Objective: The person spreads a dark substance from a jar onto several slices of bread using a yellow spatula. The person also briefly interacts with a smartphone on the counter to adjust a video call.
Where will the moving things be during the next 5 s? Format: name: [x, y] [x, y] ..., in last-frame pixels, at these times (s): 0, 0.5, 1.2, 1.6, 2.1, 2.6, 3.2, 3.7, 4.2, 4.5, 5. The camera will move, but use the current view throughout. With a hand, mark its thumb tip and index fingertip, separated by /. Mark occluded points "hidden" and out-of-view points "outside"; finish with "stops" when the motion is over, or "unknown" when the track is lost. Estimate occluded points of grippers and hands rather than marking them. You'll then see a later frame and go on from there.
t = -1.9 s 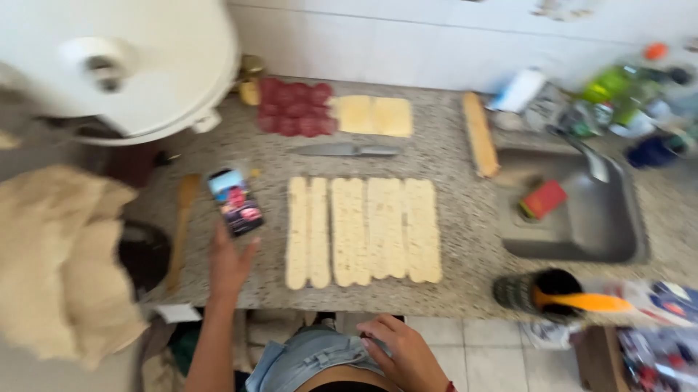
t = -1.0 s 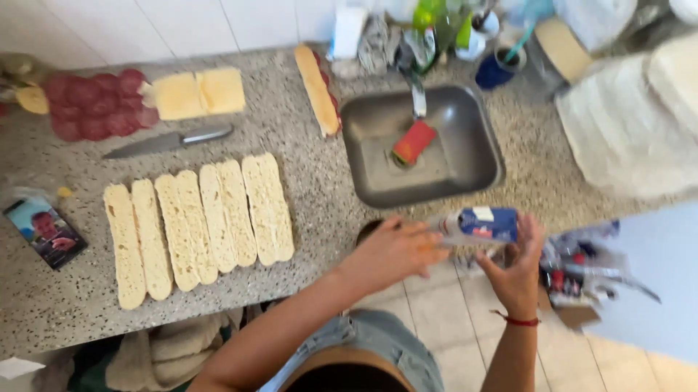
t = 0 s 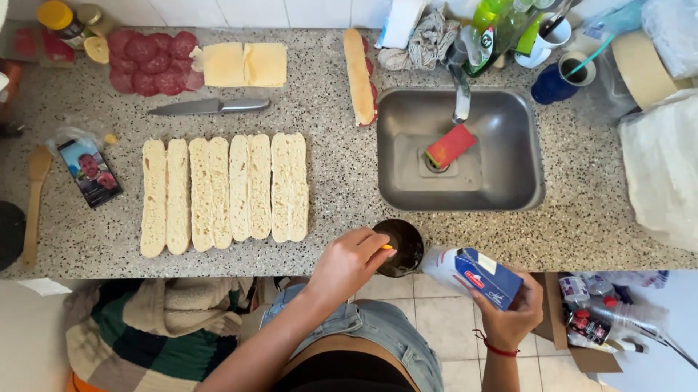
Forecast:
blue and white milk carton: [477, 275] [465, 282] [461, 284] [474, 272] [506, 240] stops
dark jar: [397, 247] [397, 247] [397, 247] [397, 247] [397, 247] [397, 247] [396, 249] [396, 248] [396, 255] [397, 261] [398, 267]
yellow spatula: [387, 247] [383, 248] [384, 250] [386, 250] [384, 248] [391, 250] [407, 257] [403, 256] [398, 269] [403, 270] [405, 271]
left hand: [391, 251]/[386, 245] [386, 253]/[382, 246] [386, 253]/[381, 248] [388, 255]/[382, 248] [387, 253]/[383, 246] [370, 247]/[394, 246] [396, 291]/[387, 217] [394, 289]/[376, 209] [382, 285]/[377, 210] [381, 285]/[382, 216] [387, 288]/[387, 223]
right hand: [471, 287]/[513, 271] [458, 298]/[489, 269] [460, 302]/[490, 269] [474, 284]/[506, 259] [516, 243]/[553, 249] [464, 272]/[475, 262] [406, 264]/[406, 256] [409, 268]/[408, 262] [404, 281]/[400, 270] [407, 283]/[405, 278] [410, 285]/[410, 277]

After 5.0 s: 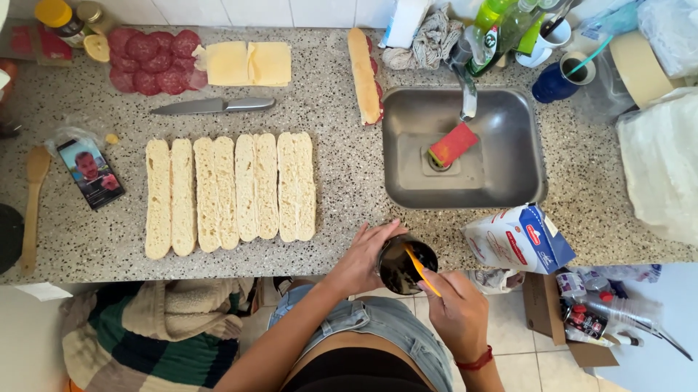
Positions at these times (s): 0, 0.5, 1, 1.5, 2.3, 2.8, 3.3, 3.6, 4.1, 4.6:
yellow spatula: [419, 268] [408, 281] [409, 272] [408, 276] [410, 281] [410, 282] [426, 272] [430, 271] [426, 271] [410, 284]
left hand: [397, 286]/[399, 221] [398, 284]/[401, 226] [397, 285]/[402, 227] [400, 285]/[400, 222] [397, 284]/[407, 231] stops
right hand: [424, 281]/[424, 273] [415, 296]/[415, 294] [416, 290]/[412, 286] [409, 295]/[409, 285] [426, 299]/[413, 294] [414, 298]/[413, 290] [440, 275]/[436, 269] [452, 278]/[450, 269] [435, 283]/[436, 274] [419, 300]/[416, 287]

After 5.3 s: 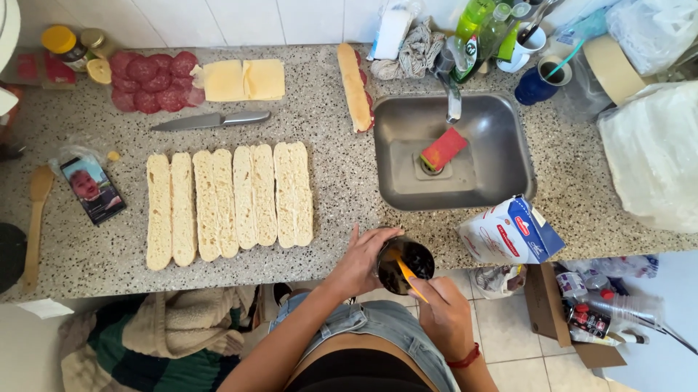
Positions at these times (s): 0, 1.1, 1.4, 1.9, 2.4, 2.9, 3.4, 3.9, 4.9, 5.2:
dark jar: [405, 266] [403, 264] [403, 265] [402, 266] [402, 265] [400, 261] [399, 257] [399, 254] stops
yellow spatula: [408, 273] [410, 273] [411, 275] [408, 269] [406, 278] [400, 269] [397, 268] [394, 264] [397, 257] [398, 260]
left hand: [392, 285]/[401, 232] [391, 285]/[399, 231] [389, 285]/[400, 231] [391, 285]/[399, 232] [387, 282]/[399, 232] [388, 281]/[395, 228] [393, 281]/[392, 224] [378, 278]/[390, 222] [389, 278]/[389, 220] [389, 278]/[389, 219]
right hand: [417, 287]/[411, 280] [421, 284]/[420, 274] [421, 282]/[422, 272] [416, 286]/[410, 280] [413, 294]/[407, 292] [403, 291]/[398, 285] [401, 288]/[399, 280] [401, 282]/[391, 281] [403, 273]/[398, 267] [410, 283]/[398, 272]

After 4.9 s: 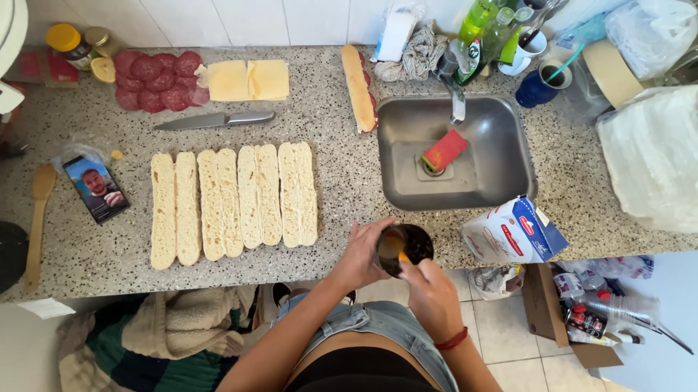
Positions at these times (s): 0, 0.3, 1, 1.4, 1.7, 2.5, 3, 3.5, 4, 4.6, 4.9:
dark jar: [404, 250] [403, 251] [409, 263] [405, 263] [401, 261] [399, 265] [397, 261] [393, 259] [354, 263] [370, 244] [389, 246]
yellow spatula: [402, 257] [403, 260] [425, 263] [415, 266] [413, 265] [405, 264] [407, 264] [404, 263] [345, 263] [382, 244] [382, 244]
left hand: [394, 278]/[395, 220] [394, 278]/[394, 219] [398, 284]/[405, 231] [395, 284]/[398, 230] [388, 283]/[393, 229] [385, 286]/[394, 232] [390, 286]/[390, 229] [389, 283]/[386, 228] [354, 291]/[334, 235] [373, 276]/[352, 217] [323, 235]/[314, 203]
right hand: [408, 273]/[403, 267] [415, 282]/[404, 272] [439, 272]/[433, 287] [427, 268]/[423, 284] [425, 268]/[423, 285] [412, 270]/[411, 276] [418, 268]/[415, 264] [435, 274]/[407, 261] [380, 263]/[378, 258] [382, 283]/[408, 220] [378, 269]/[409, 227]

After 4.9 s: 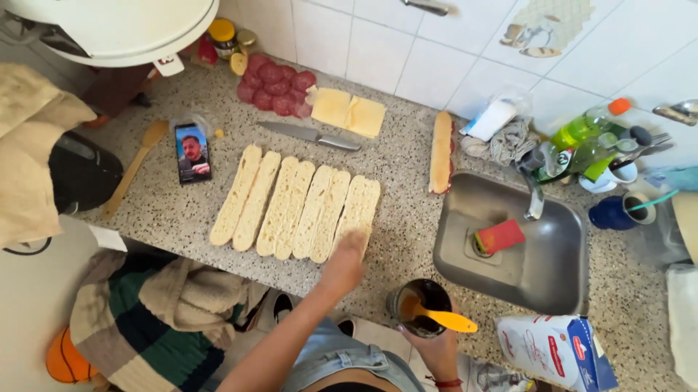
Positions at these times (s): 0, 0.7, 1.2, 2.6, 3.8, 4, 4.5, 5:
dark jar: [420, 307] [417, 307] [431, 312] [441, 317] [385, 160] stops
split open bread roll: [358, 216] [359, 217] [360, 217] [379, 244] [379, 229] stops
left hand: [362, 270]/[366, 239] [359, 235]/[351, 213] [368, 228]/[348, 208] [385, 248]/[370, 228] [246, 257]/[243, 249] [230, 242]/[221, 246] [190, 158]/[190, 151] [209, 136]/[217, 126]
right hand: [402, 326]/[446, 297] [391, 319]/[432, 307] [402, 319]/[431, 304] [411, 324]/[441, 308] [372, 171]/[389, 158] [362, 176]/[392, 153] [346, 227]/[368, 231] [347, 225]/[365, 227]

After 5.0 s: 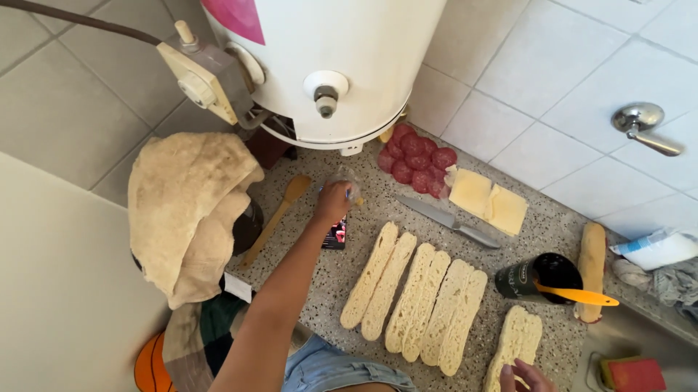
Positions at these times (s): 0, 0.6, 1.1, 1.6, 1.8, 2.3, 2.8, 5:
black smartphone: [336, 218] [334, 215] [324, 215] [322, 216] [322, 216] [321, 218] [320, 216] [326, 214]
clear plastic wrap: [345, 181] [355, 181] [355, 190] [352, 184] [352, 181] [353, 180] [353, 178] [344, 180]
left hand: [344, 199]/[352, 190] [367, 208]/[359, 184] [366, 204]/[357, 202] [361, 200]/[354, 189] [358, 195]/[352, 185] stops
right hand: [504, 357]/[516, 358] [503, 343]/[511, 347] [502, 342]/[506, 347] [499, 338]/[501, 339] [496, 339]/[497, 342] [497, 343]/[499, 343] [495, 342]/[497, 341] [456, 341]/[459, 337]

